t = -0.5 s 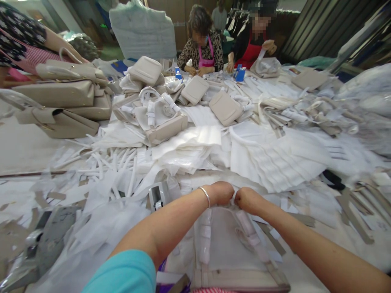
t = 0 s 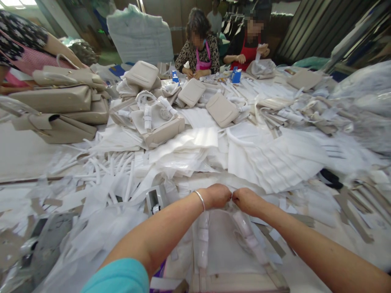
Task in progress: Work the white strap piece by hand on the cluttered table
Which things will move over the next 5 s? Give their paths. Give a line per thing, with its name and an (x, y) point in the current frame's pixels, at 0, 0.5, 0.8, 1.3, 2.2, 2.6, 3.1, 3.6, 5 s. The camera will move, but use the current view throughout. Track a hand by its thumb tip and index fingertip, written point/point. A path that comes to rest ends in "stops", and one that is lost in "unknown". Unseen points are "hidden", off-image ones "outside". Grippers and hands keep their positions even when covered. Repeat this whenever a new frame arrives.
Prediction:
white-wrapped handbag strap: (231, 207) (230, 206) (231, 206) (229, 206) (213, 200) (213, 195) (217, 197) (216, 197) (208, 208)
left hand: (224, 201)/(225, 204) (225, 202)/(225, 202) (228, 202)/(227, 201) (229, 202)/(229, 197) (201, 208)/(198, 207) (213, 199)/(210, 199) (210, 207)/(209, 206) (213, 204)/(209, 206) (206, 211)/(205, 214)
right hand: (237, 200)/(235, 205) (234, 200)/(232, 204) (238, 200)/(232, 201) (232, 206)/(229, 205) (228, 201)/(222, 186) (221, 195)/(218, 194) (226, 200)/(216, 193) (225, 197)/(215, 191) (212, 198)/(208, 198)

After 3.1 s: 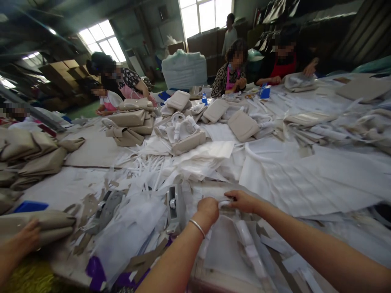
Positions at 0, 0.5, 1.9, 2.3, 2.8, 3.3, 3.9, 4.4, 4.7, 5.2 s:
white-wrapped handbag strap: (223, 203) (222, 203) (214, 210) (214, 214) (213, 213) (216, 221) (214, 219) (215, 215) (215, 214) (216, 220)
left hand: (216, 210)/(215, 210) (219, 208)/(216, 209) (212, 213)/(211, 216) (213, 214)/(212, 215) (212, 218)/(213, 218) (213, 216)/(212, 218) (213, 221)/(212, 216) (214, 218)/(214, 218) stops
right hand: (231, 207)/(223, 199) (230, 203)/(222, 197) (218, 202)/(216, 202) (217, 206)/(212, 206) (217, 205)/(213, 207) (215, 213)/(215, 213) (216, 212)/(217, 212) (219, 210)/(212, 208) (219, 208)/(215, 209) (216, 213)/(217, 212)

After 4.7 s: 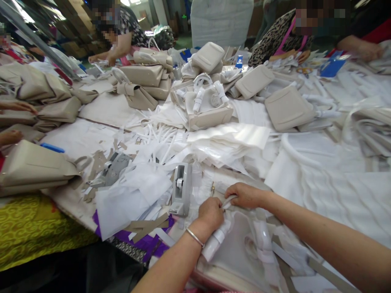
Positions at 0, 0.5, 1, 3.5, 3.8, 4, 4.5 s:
right hand: (233, 203)/(226, 203) (226, 206)/(228, 205) (235, 199)/(235, 198) unknown

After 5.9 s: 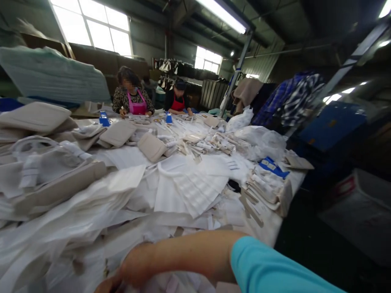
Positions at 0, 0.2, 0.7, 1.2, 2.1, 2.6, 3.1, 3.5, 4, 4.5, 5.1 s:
right hand: (130, 280)/(129, 287) (122, 280)/(121, 287) (117, 285)/outside (120, 287)/(117, 290) outside (121, 292)/outside (120, 291)/outside (119, 290)/(121, 291) (122, 288)/(122, 290) (119, 285)/(128, 283) (122, 279)/(125, 282)

